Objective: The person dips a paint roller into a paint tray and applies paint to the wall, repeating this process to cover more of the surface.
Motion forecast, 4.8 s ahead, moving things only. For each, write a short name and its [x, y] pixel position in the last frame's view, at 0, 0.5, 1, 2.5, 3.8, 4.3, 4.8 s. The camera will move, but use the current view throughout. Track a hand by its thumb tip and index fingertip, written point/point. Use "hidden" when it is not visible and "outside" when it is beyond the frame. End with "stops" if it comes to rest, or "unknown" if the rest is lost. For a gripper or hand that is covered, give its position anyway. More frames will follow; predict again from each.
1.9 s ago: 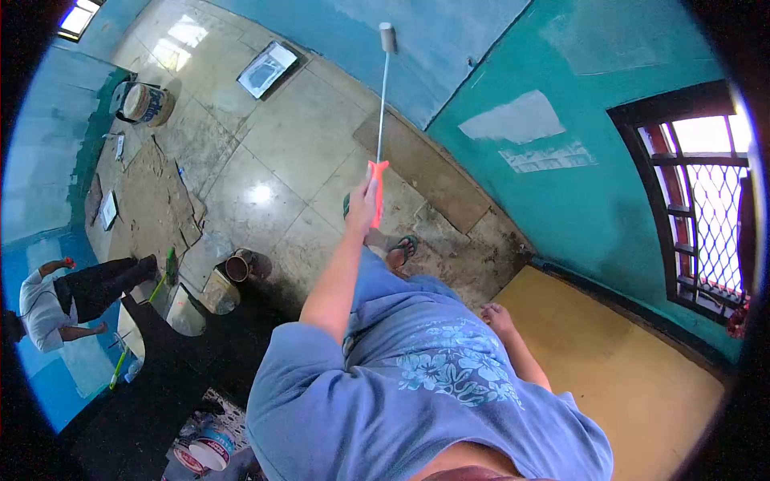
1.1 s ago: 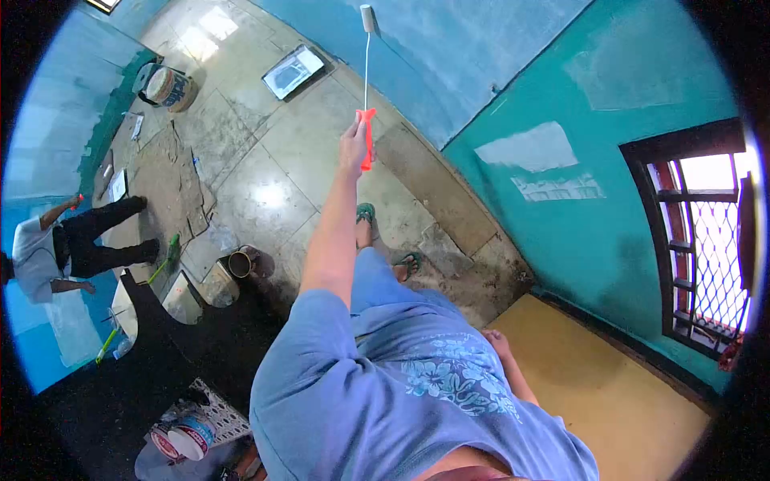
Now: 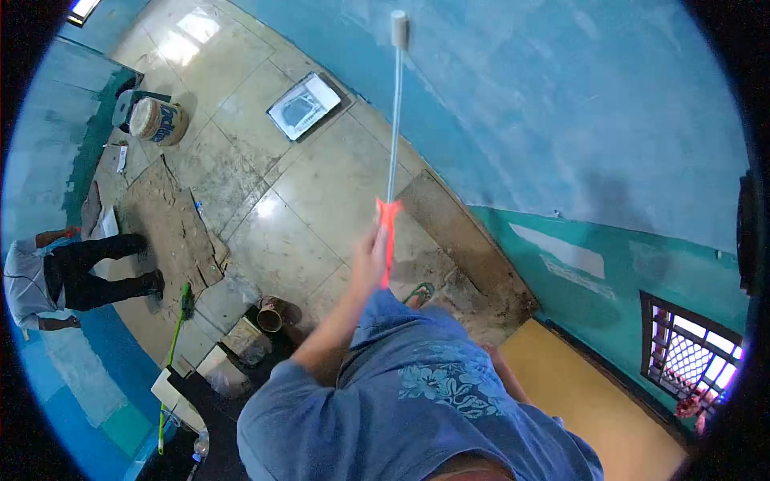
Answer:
paint roller with orange handle: [395, 148] [336, 92] [392, 144] [383, 160] [309, 69] [350, 112] [318, 82]
left hand: [384, 233]/[382, 214] [340, 148]/[338, 136] [368, 240]/[363, 219] [362, 233]/[366, 230] [310, 113]/[318, 118] [344, 173]/[341, 163] [309, 143]/[309, 137]
right hand: [477, 347]/[475, 346] [487, 327]/[484, 328] [479, 331]/[477, 329] [473, 334]/[468, 336] [468, 324]/[463, 325] [468, 316]/[464, 319] [438, 279]/[439, 282]

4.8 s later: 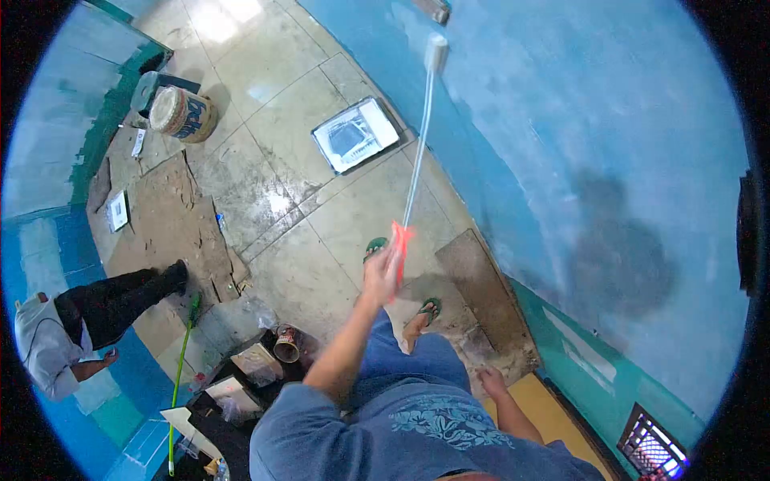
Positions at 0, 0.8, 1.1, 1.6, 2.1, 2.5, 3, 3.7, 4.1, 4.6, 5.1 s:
paint roller with orange handle: [416, 166] [389, 123] [385, 122] [360, 84] [385, 121] [356, 90] [349, 71] [331, 53] [338, 80] [324, 65] [306, 37]
left hand: [398, 252]/[395, 236] [372, 211]/[368, 190] [372, 203]/[370, 181] [359, 136]/[357, 124] [371, 198]/[372, 183] [349, 152]/[351, 145] [343, 126]/[353, 133] [322, 102]/[330, 102] [306, 146]/[310, 132] [291, 130]/[295, 117] [285, 91]/[291, 87]

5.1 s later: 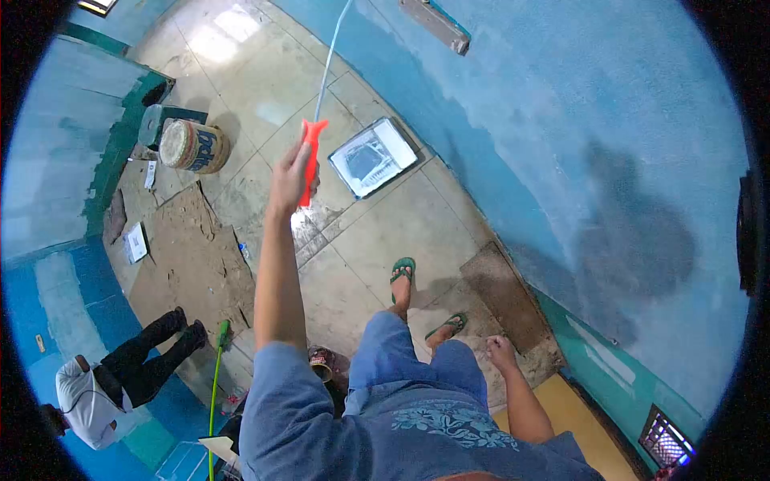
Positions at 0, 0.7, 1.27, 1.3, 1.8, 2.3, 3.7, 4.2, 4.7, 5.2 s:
paint roller with orange handle: [324, 84] [348, 90] [488, 276] [489, 279] [503, 289] [516, 334] [526, 337] [536, 366] [526, 339] [538, 375]
left hand: [310, 149]/[314, 140] [344, 143]/[346, 134] [445, 359]/[451, 351] [447, 361]/[452, 350] [488, 344]/[491, 335] [488, 390]/[490, 381] [512, 374]/[510, 369] [508, 413]/[509, 406] [513, 371]/[513, 366] [522, 410]/[522, 400]
right hand: [489, 341]/[487, 341] [488, 355]/[486, 356] [488, 366]/[485, 365] [489, 366]/[486, 366] [507, 399]/[505, 399] [500, 409]/[500, 408] [539, 426]/[537, 426] [532, 422]/[531, 421] [534, 417]/[532, 416] [533, 414]/[530, 413]

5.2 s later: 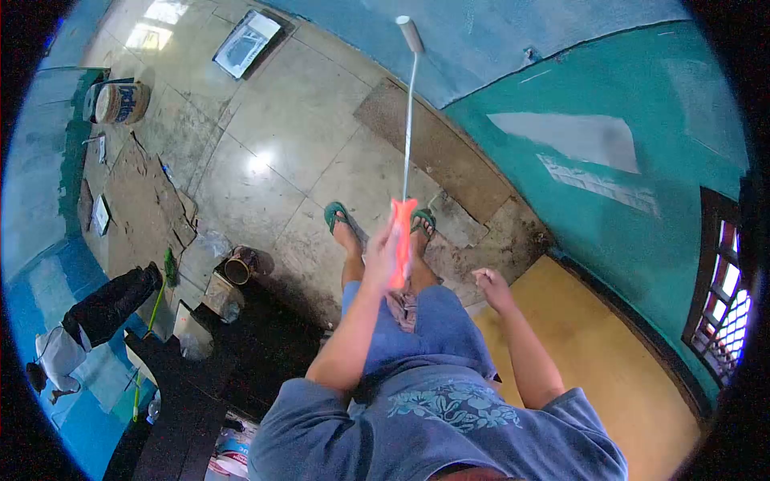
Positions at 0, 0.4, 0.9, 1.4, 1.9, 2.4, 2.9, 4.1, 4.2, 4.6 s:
paint roller with orange handle: [408, 153] [446, 193] [396, 130] [397, 128] [428, 174] [446, 201] [422, 174] [414, 142] [419, 154] [428, 174]
left hand: [401, 228]/[402, 213] [423, 275]/[427, 257] [392, 178]/[401, 178] [391, 163]/[404, 163] [411, 218]/[424, 217] [416, 259]/[433, 254] [402, 208]/[416, 215] [404, 158]/[413, 164] [402, 178]/[411, 187] [401, 215]/[415, 218]
right hand: [478, 277]/[475, 277] [484, 295]/[483, 294] [491, 291]/[489, 293] [490, 287]/[490, 292] [487, 293]/[484, 295] [486, 295]/[485, 296] [489, 292]/[488, 292] [492, 288]/[489, 288] [492, 292]/[488, 291] [484, 290]/[480, 289]

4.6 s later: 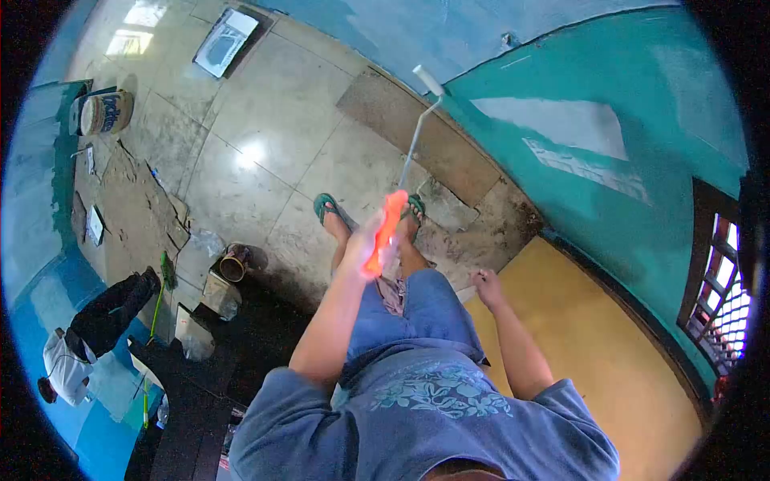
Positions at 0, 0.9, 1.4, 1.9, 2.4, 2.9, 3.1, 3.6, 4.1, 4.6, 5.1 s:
paint roller with orange handle: [407, 168] [404, 166] [394, 141] [390, 159] [312, 83] [301, 75] [287, 63] [270, 65] [284, 80] [282, 68] [253, 40]
left hand: [382, 211]/[396, 213] [395, 213]/[403, 204] [392, 185]/[395, 173] [371, 229]/[382, 221] [316, 120]/[328, 119] [306, 120]/[313, 110] [288, 98]/[301, 92] [267, 102]/[280, 100] [264, 144]/[274, 134] [254, 133]/[273, 128] [245, 81]/[260, 81]
right hand: [473, 277]/[470, 276] [472, 287]/[471, 289] [482, 284]/[479, 285] [444, 276]/[443, 276] [416, 250]/[418, 251] [404, 222]/[408, 223] [380, 225]/[385, 228] [387, 230]/[390, 232] [402, 207]/[403, 209] [420, 198]/[420, 200] [416, 190]/[417, 193]

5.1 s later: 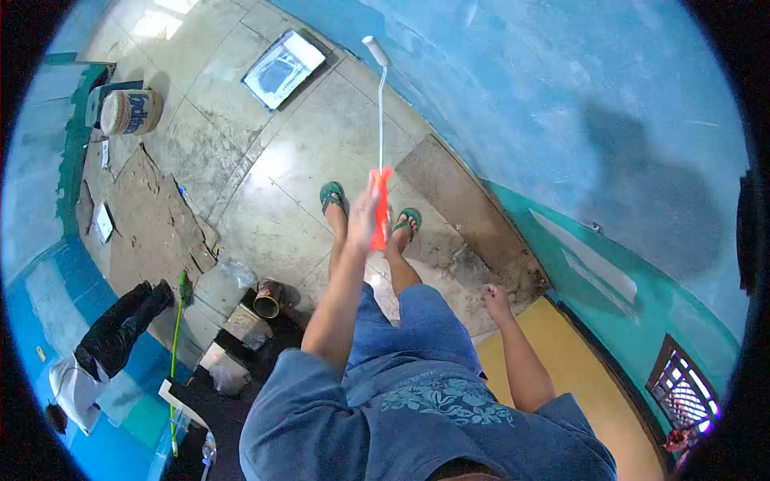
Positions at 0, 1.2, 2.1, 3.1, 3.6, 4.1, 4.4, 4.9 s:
paint roller with orange handle: [381, 142] [316, 106] [287, 89] [296, 110] [244, 52] [292, 106] [241, 55] [280, 96]
left hand: [375, 196]/[385, 194] [312, 154]/[323, 148] [278, 143]/[290, 143] [268, 185]/[275, 167] [239, 76]/[247, 68] [258, 192]/[273, 186] [237, 97]/[250, 94] [246, 177]/[266, 171]
right hand: [481, 292]/[480, 292] [440, 267]/[441, 268] [421, 271]/[420, 272] [405, 266]/[405, 267] [405, 273]/[407, 273] [401, 266]/[402, 267] [402, 262]/[402, 263] [405, 269]/[405, 271]

